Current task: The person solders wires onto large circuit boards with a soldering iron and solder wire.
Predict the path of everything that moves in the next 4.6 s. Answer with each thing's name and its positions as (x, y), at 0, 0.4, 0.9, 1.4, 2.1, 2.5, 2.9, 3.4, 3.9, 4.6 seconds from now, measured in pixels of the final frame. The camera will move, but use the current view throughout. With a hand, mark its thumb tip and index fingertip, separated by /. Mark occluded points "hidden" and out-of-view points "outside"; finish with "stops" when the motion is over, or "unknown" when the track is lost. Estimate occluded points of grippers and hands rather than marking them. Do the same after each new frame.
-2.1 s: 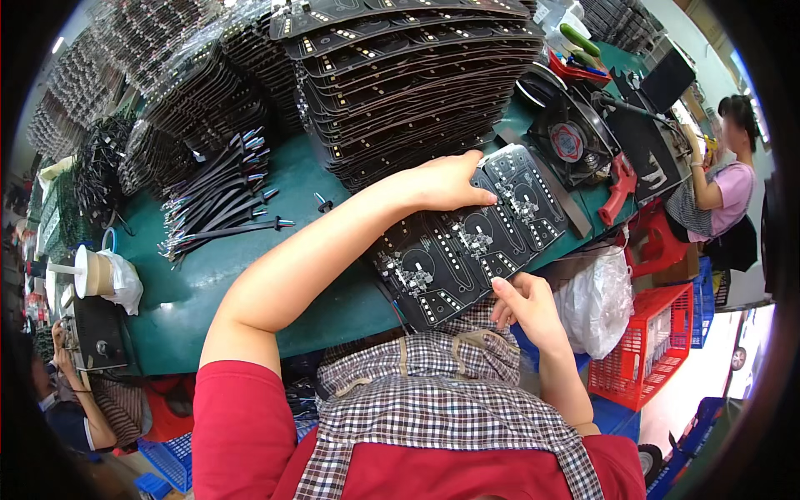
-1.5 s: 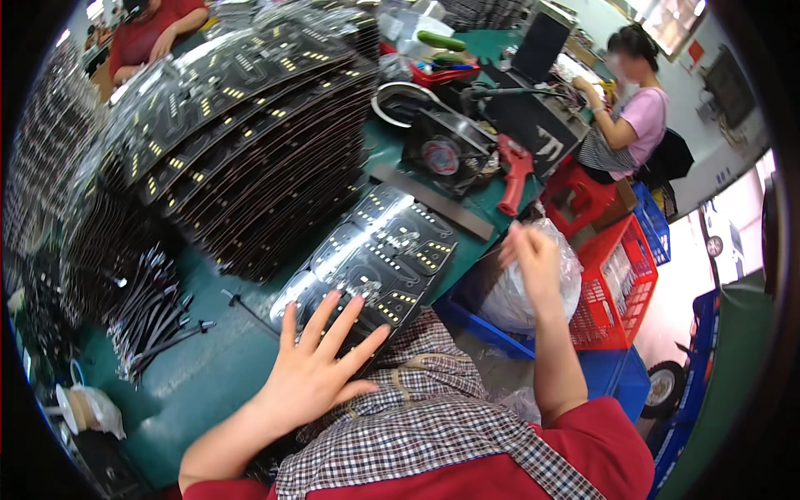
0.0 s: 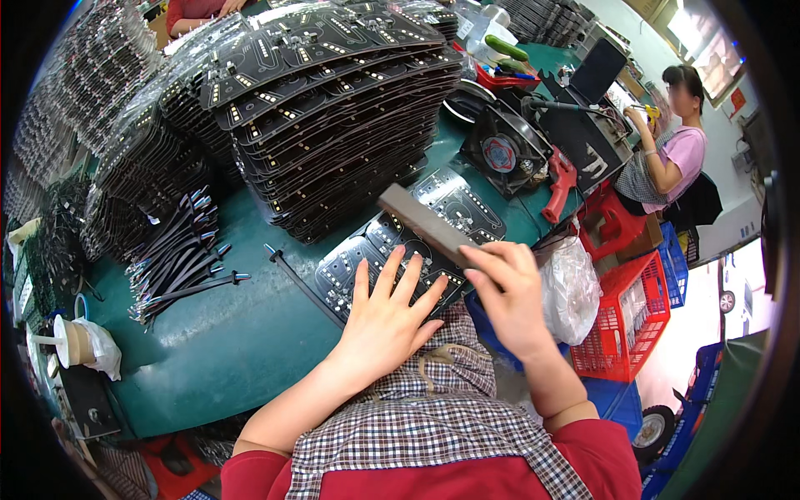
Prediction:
black circuit board panel: (406, 250) (407, 248) (406, 265) (406, 265) (420, 261) stops
flat brown metal bar: (438, 232) (432, 249) (432, 249) (432, 249) (444, 248) (447, 242) (439, 230) stops
red soldering gun: (561, 177) (561, 177) (573, 180) (620, 264) (556, 273) (560, 256) (558, 242) (609, 285) (523, 335) (507, 340)
short black cable with colored leads: (309, 294) (309, 294) (309, 294) (311, 321) (306, 286) (306, 286) (306, 286) (255, 294) (461, 389) (437, 388)
left hand: (435, 324)/(443, 280) (431, 325)/(434, 283) (290, 327)/(291, 305) (297, 304)/(288, 299) (335, 326)/(347, 245) (353, 334)/(356, 257) (370, 339)/(370, 263) (260, 291)/(253, 286) (428, 375)/(439, 355) (433, 377)/(429, 373)
right hand: (473, 274)/(470, 250) (520, 237)/(525, 214) (569, 186)/(569, 197) (617, 285)/(608, 253) (566, 284)/(538, 256) (568, 269)/(539, 242) (567, 249)/(539, 225) (601, 315)/(590, 276) (441, 354)/(526, 288) (435, 369)/(493, 295)

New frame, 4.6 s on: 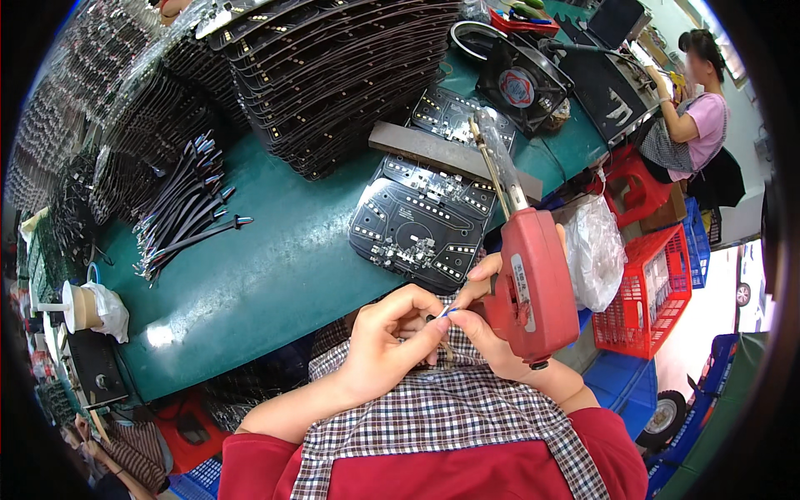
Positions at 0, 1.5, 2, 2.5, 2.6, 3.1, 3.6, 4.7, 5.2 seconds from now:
red soldering gun: (531, 278) (557, 336) (551, 341) (557, 347) (557, 345) (549, 341) (560, 345) (555, 350) (554, 353)
short black cable with colored leads: (442, 320) (323, 310) (324, 311) (327, 315) (328, 318) (330, 318) (335, 324) (400, 278) (403, 276)
left hand: (446, 323)/(442, 319) (395, 299)/(398, 270) (395, 298)/(396, 267) (388, 310)/(401, 265) (393, 305)/(401, 269) (392, 304)/(398, 265) (397, 306)/(405, 268) (399, 304)/(411, 273) (400, 303)/(412, 272)
right hand: (449, 316)/(514, 230) (519, 381)/(518, 354) (507, 387)/(517, 329) (516, 389)/(524, 334) (518, 390)/(523, 338) (507, 382)/(520, 326) (517, 385)/(525, 341) (516, 391)/(523, 341) (520, 392)/(527, 338)

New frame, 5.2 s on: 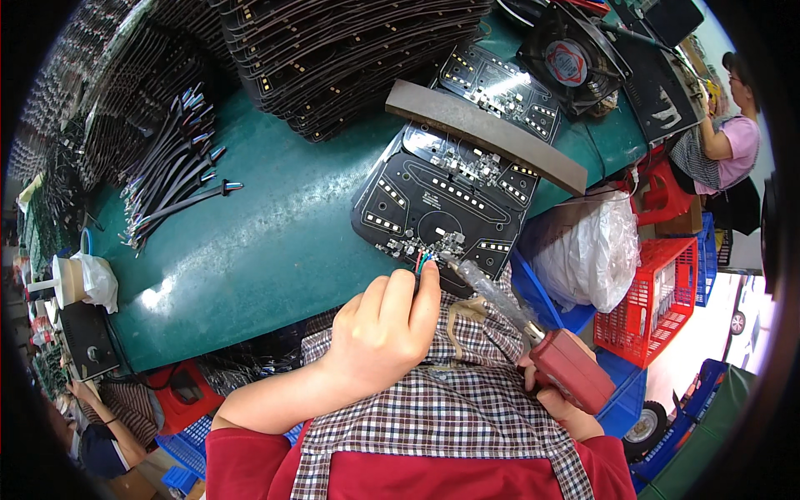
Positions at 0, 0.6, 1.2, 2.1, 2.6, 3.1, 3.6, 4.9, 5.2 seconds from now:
red soldering gun: (562, 365) (601, 354) (614, 313) (607, 277) (601, 283) stops
short black cable with colored leads: (415, 280) (419, 267) (362, 304) (362, 304) (362, 304) hidden hidden hidden hidden
short black cable with colored leads: (182, 204) (182, 204) (226, 203) (440, 193) (440, 192) (447, 187) (445, 188) (445, 209) (443, 203)
left hand: (406, 298)/(425, 264) (416, 300)/(428, 266) (256, 209)/(251, 188) (440, 224)/(452, 189) (445, 221)/(455, 188) (453, 226)/(458, 190) (451, 227)/(457, 191) (438, 236)/(457, 200) (439, 230)/(458, 195)
right hand: (521, 401)/(537, 343) (575, 395)/(553, 338) (597, 352)/(580, 294) (594, 316)/(567, 264) (565, 323)/(560, 286) (561, 321)/(558, 302) (564, 323)/(560, 290) (588, 316)/(567, 289) (569, 318)/(562, 292)

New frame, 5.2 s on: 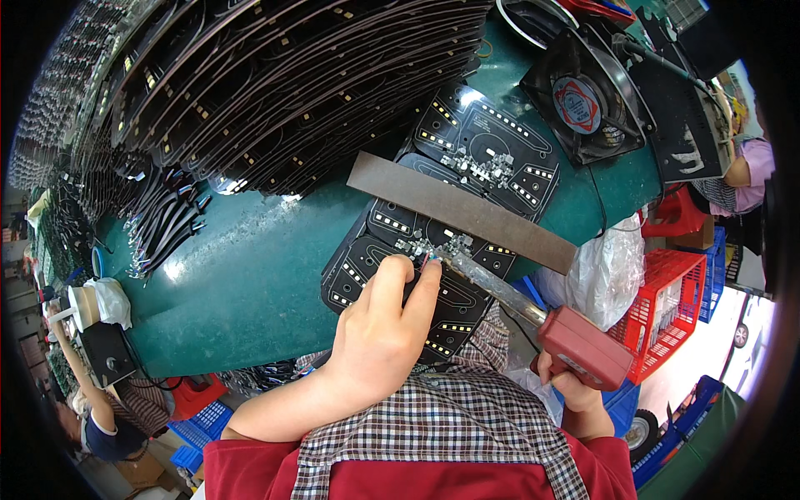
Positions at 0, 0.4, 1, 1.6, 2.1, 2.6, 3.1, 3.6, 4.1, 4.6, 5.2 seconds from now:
red soldering gun: (579, 343) (585, 347) (573, 347) (578, 357) (567, 356) (581, 365) (617, 340) (583, 354) (560, 362) (556, 366) (593, 365)
short black cable with colored leads: (411, 281) (423, 277) (423, 277) (428, 280) (436, 277) (433, 278) (435, 271) (415, 281) (421, 284) (422, 283) (422, 276)
left hand: (413, 294)/(431, 265) (421, 298)/(430, 261) (420, 301)/(434, 261) (422, 301)/(433, 265) (425, 299)/(439, 263) (423, 301)/(437, 263) (431, 301)/(441, 261) (401, 317)/(421, 275) (405, 315)/(425, 277) (408, 317)/(430, 275) (421, 314)/(435, 272)
right hand: (537, 376)/(540, 343) (546, 383)/(542, 346) (536, 381)/(541, 334) (537, 390)/(553, 330) (527, 390)/(543, 331) (539, 397)/(542, 351) (596, 373)/(600, 315) (554, 393)/(550, 332) (519, 396)/(535, 337) (516, 395)/(536, 337) (565, 398)/(554, 343)

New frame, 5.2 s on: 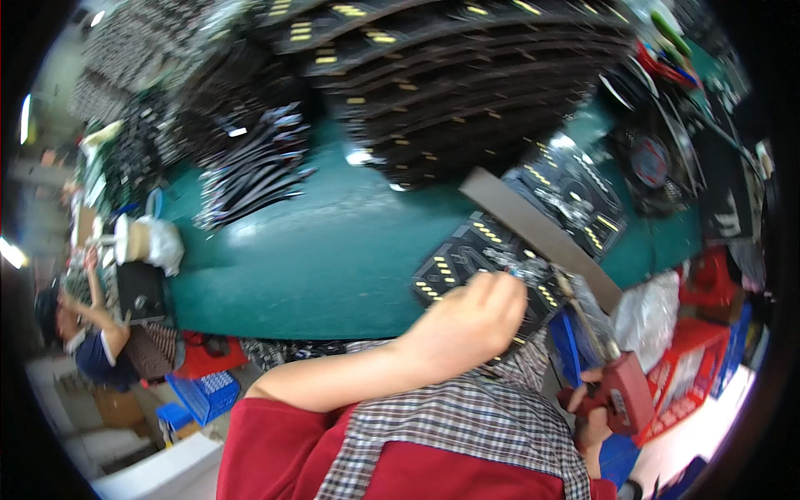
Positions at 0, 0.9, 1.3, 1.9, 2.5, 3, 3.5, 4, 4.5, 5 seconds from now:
flat brown metal bar: (544, 237) (544, 237) (544, 237) (544, 237) (544, 237) (551, 246) (514, 296) (501, 300) (512, 298) (512, 298)
red soldering gun: (622, 387) (643, 364) (653, 350) (647, 314) (645, 324) (628, 327) (606, 380) (597, 359) (607, 358) (639, 332)
short black cable with colored leads: (512, 275) (457, 327) (457, 327) (457, 327) (457, 327) (457, 327) (457, 327) (457, 327) hidden hidden
short black cable with colored leads: hidden (259, 193) (373, 250) (581, 333) (436, 205) (435, 202) (386, 307) (385, 264) (443, 254) (447, 259)
left hand: (491, 316)/(512, 280) (291, 187)/(289, 176) (420, 226)/(430, 203) (596, 349)/(596, 341) (454, 200)/(451, 189) (453, 186)/(452, 187) (388, 258)/(386, 253) (469, 232)/(480, 220) (518, 244)/(542, 207) (521, 246)/(541, 211)
right hand: (596, 413)/(591, 367) (623, 388)/(630, 344) (635, 372)/(635, 325) (588, 339)/(607, 300) (589, 324)/(664, 296) (578, 317)/(660, 304) (551, 367)/(606, 349) (540, 363)/(624, 335) (547, 362)/(582, 336) (609, 366)/(623, 299)

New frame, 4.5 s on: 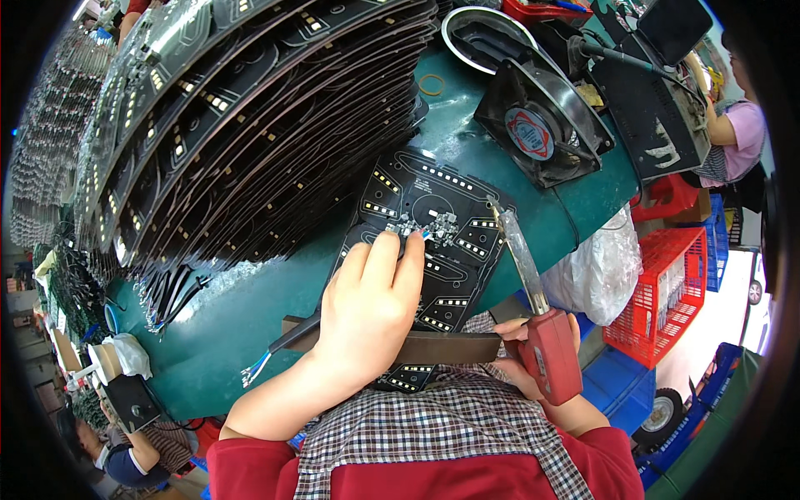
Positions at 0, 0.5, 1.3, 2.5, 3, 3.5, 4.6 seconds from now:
red soldering gun: (550, 350) (577, 321) (559, 323) (561, 327) (567, 326) (563, 333) (566, 333)
short black cable with colored leads: (319, 321) (325, 323) (327, 326) (340, 346) stops
left hand: (397, 282)/(411, 238) (403, 281)/(412, 240) (404, 277)/(409, 243) (407, 284)/(411, 242) (407, 289)/(415, 246) (409, 286)/(414, 246) (410, 293)/(423, 244)
right hand: (486, 368)/(514, 336) (545, 368)/(554, 285) (525, 365)/(531, 300) (525, 366)/(535, 301) (532, 367)/(540, 298) (519, 369)/(536, 312) (530, 365)/(537, 310)

